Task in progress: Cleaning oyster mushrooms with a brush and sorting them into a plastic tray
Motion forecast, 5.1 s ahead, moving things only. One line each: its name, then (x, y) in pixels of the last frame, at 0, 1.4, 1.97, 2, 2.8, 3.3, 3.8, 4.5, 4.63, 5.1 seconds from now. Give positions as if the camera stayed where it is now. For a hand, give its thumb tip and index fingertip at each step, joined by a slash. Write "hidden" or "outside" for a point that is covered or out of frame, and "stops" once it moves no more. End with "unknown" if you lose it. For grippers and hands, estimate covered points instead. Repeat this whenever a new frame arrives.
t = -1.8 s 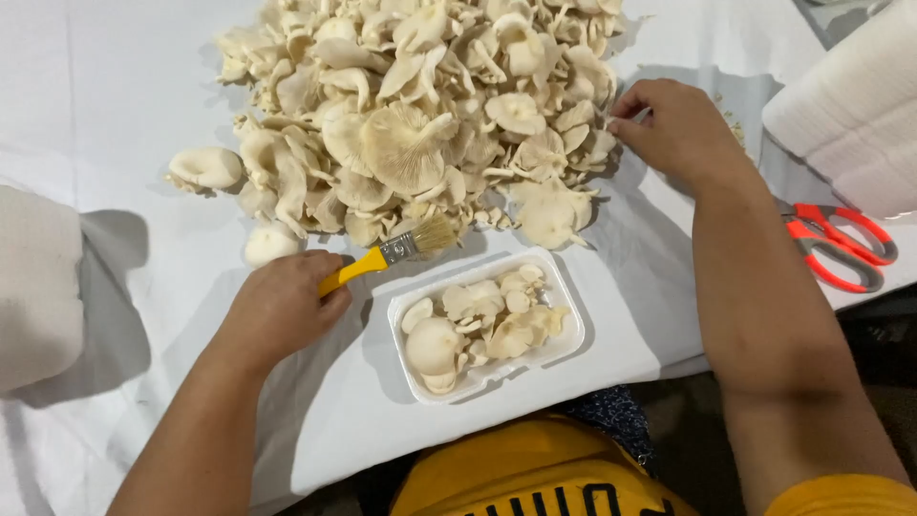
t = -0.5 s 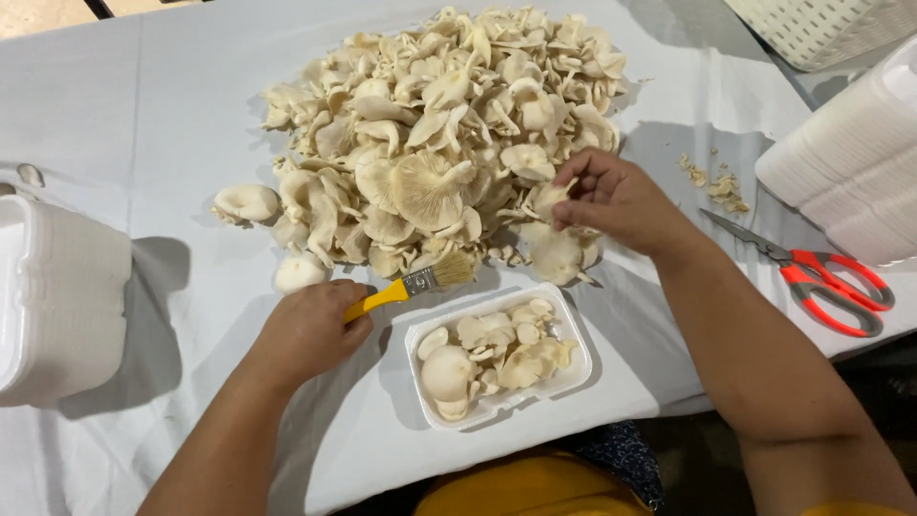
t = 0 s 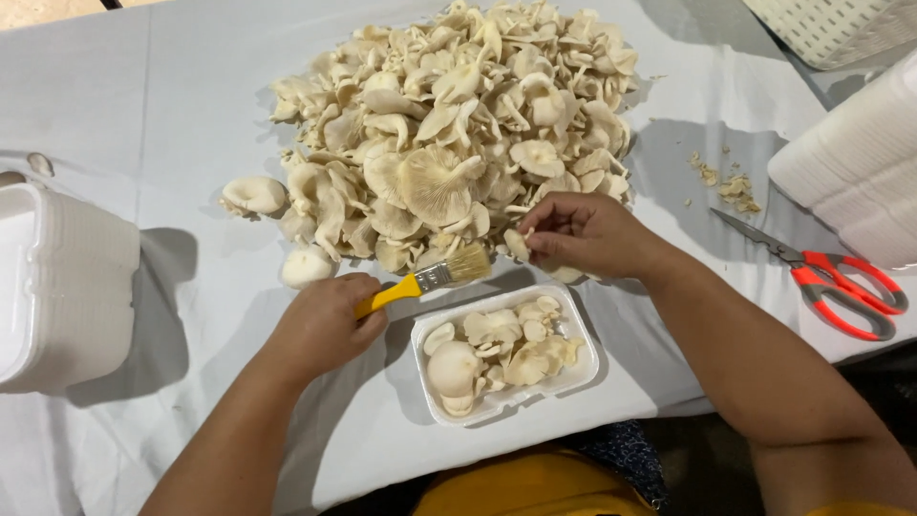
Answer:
yellow-handled brush: (427, 280) (433, 286) (443, 293) (445, 293) (431, 290) (426, 297) (427, 306) (423, 308) (422, 310) (412, 304)
small cream oyster mushroom: (517, 245) (510, 244) (499, 253) (497, 257) (511, 248) (510, 250) (508, 252) (505, 377) (491, 386) (495, 387)
left hand: (381, 312)/(380, 306) (385, 315)/(380, 308) (396, 318)/(393, 314) (397, 319)/(394, 314) (379, 317)/(378, 312) (384, 319)/(369, 323) (386, 329)/(363, 332) (382, 334)/(361, 335) (379, 334)/(360, 341) (370, 331)/(349, 331)
right hand: (532, 249)/(523, 233) (524, 261)/(529, 243) (516, 278)/(520, 262) (514, 281)/(519, 266) (524, 263)/(524, 246) (522, 263)/(524, 248) (521, 265)/(519, 250) (518, 371)/(513, 367) (502, 379)/(493, 378) (497, 367)/(491, 367)

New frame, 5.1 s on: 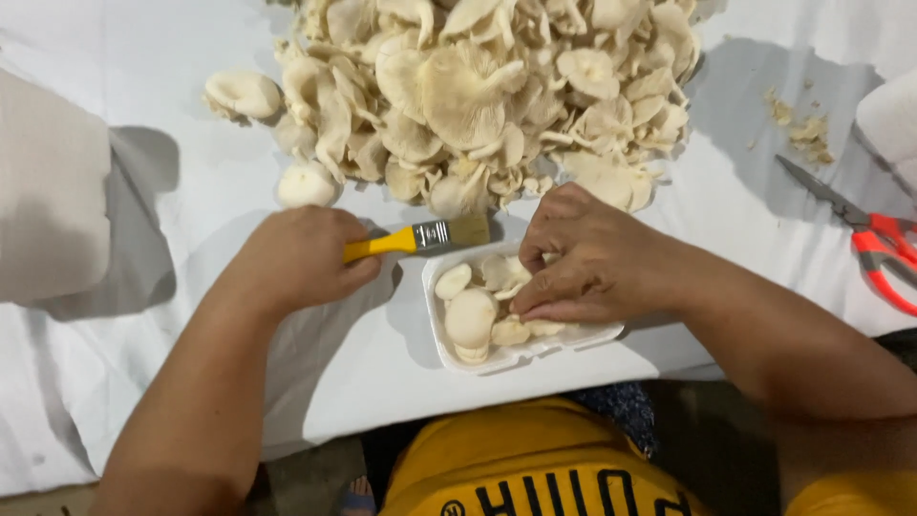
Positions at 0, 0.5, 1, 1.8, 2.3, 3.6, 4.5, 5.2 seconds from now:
yellow-handled brush: (424, 236) (430, 222) (440, 225) (440, 227) (441, 226) (461, 217) (466, 228) (450, 215)
medium round-capped oyster mushroom: hidden hidden hidden (656, 83) (623, 71) (536, 199) (533, 190) (551, 174)
left hand: (377, 264)/(353, 261) (389, 249)/(370, 247) (402, 252)/(381, 252) (401, 253)/(378, 254) (400, 253)/(376, 255) (422, 247)/(399, 247) (428, 253)/(405, 250) (418, 242)/(392, 244)
right hand: (521, 317)/(515, 316) (682, 67)/(682, 58) (631, 143)/(631, 134) (687, 95)/(682, 73) (666, 91)/(653, 81) (563, 192)/(541, 190) (573, 187)/(555, 183) (589, 172)/(570, 164)

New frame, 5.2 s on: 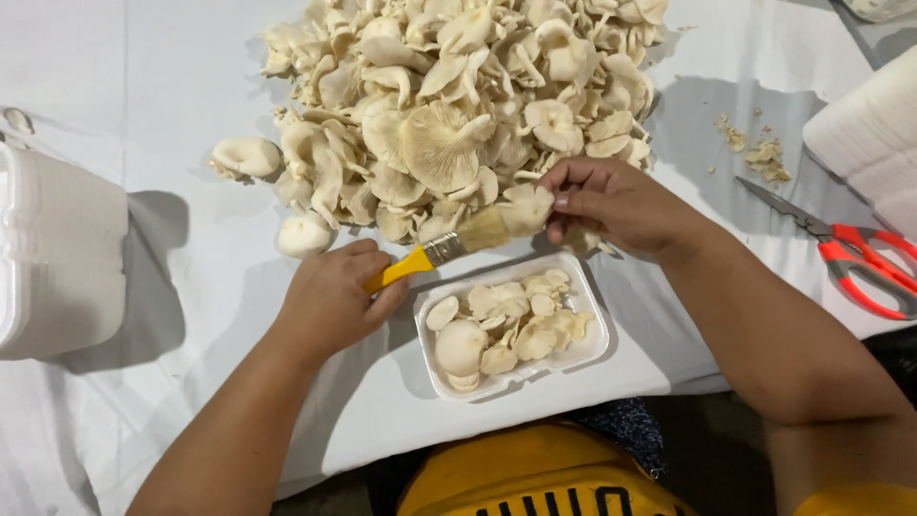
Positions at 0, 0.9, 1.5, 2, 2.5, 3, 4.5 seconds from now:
yellow-handled brush: (437, 252) (440, 254) (444, 255) (448, 261) (446, 260) (451, 265) (443, 254)
medium round-capped oyster mushroom: (526, 209) (523, 208) (525, 203) (519, 206) (524, 204) (513, 232) (516, 230)
right hand: (559, 205)/(542, 199) (557, 210)/(543, 201) (555, 213)/(545, 202) (548, 222)/(539, 213) (550, 219)/(545, 208) (542, 239)/(535, 231) (543, 222)/(531, 218)

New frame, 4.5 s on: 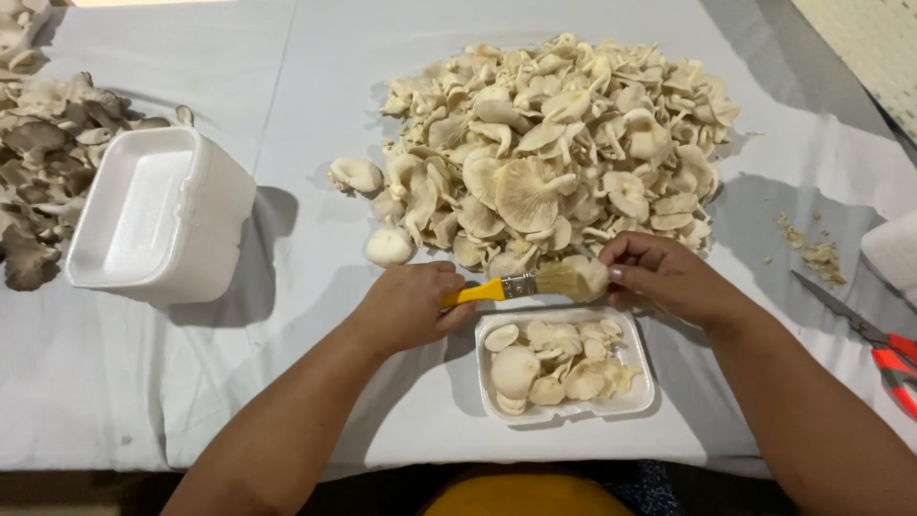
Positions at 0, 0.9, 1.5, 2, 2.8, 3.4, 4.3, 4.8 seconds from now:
yellow-handled brush: (512, 287) (500, 278) (499, 266) (497, 266) (500, 267) (492, 273) stops
medium round-capped oyster mushroom: (582, 278) (589, 285) (542, 319) (522, 343) (525, 347) (527, 344) (535, 341) (535, 341)
left hand: (471, 307)/(451, 307) (461, 297)/(438, 295) (461, 289)/(438, 290) (461, 290)/(442, 291) (463, 290)/(448, 288) (456, 294)/(441, 293) (461, 295)/(443, 295) (465, 293)/(442, 296)
right hand: (608, 275)/(597, 270) (611, 283)/(604, 276) (571, 315)/(558, 277) (551, 332)/(528, 325) (540, 402)/(511, 337) (546, 397)/(524, 331) (629, 232)/(625, 224) (638, 231)/(640, 221)

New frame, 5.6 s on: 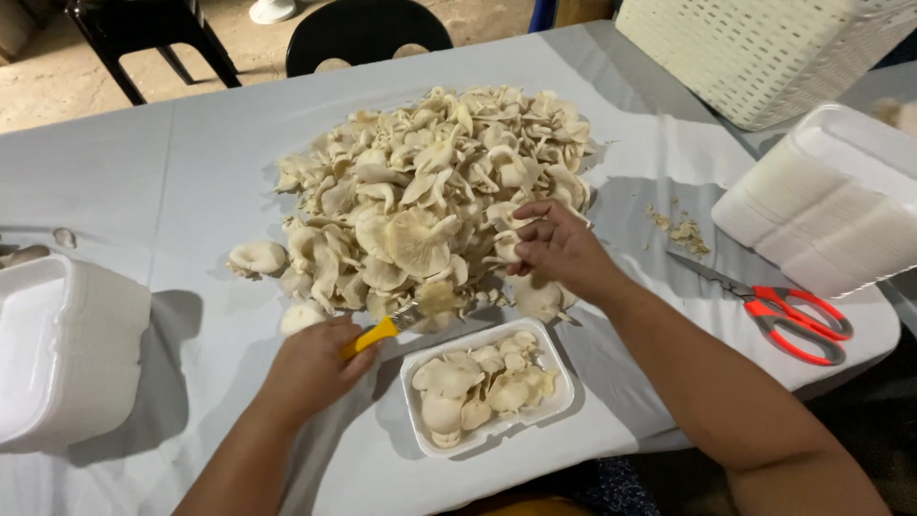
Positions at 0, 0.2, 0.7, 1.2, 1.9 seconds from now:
yellow-handled brush: (400, 320) (388, 312) (404, 294) (422, 289) (417, 293)
small cup-shaped oyster mushroom: (507, 247) (500, 250) (503, 238) (499, 224) (504, 241)
left hand: (374, 346)/(357, 352) (365, 341)/(347, 348) (376, 335)/(362, 350) (389, 340)/(380, 338) (386, 334)/(377, 341)
right hand: (522, 255)/(520, 218) (513, 259)/(507, 220) (509, 259)/(511, 223) (500, 243)/(514, 222) (518, 253)/(517, 234)

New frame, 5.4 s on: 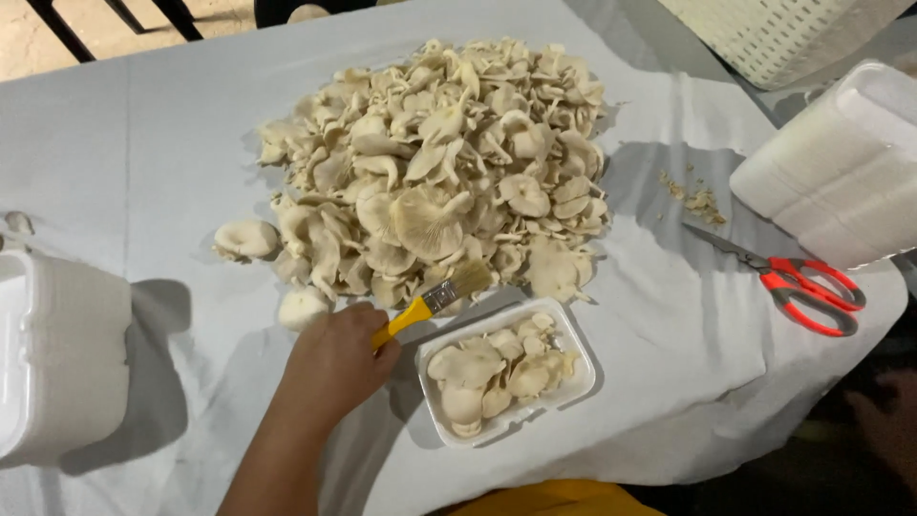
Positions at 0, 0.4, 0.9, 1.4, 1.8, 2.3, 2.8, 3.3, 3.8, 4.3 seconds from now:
yellow-handled brush: (433, 300) (427, 306) (443, 313) (456, 319) (429, 311) (456, 327) (452, 322) (433, 309) (435, 305) (443, 309)
small cup-shaped oyster mushroom: hidden hidden (506, 256) (507, 264) (507, 271) (513, 284) (563, 374) stops
left hand: (389, 341)/(376, 349) (386, 345)/(369, 357) (404, 344)/(394, 350) (416, 352)/(404, 353) (386, 348)/(379, 347) (412, 358)/(400, 354) (408, 354)/(395, 354) (390, 346)/(384, 334) (395, 344)/(386, 336) (401, 345)/(390, 346)
right hand: (849, 389)/(882, 373) (571, 254)/(568, 244) (526, 263)/(530, 257) (523, 285)/(514, 281) (524, 273)/(517, 260) (533, 288)/(532, 279) (567, 363)/(556, 366) (552, 274)/(536, 275) (517, 295)/(508, 283) (518, 290)/(507, 277)

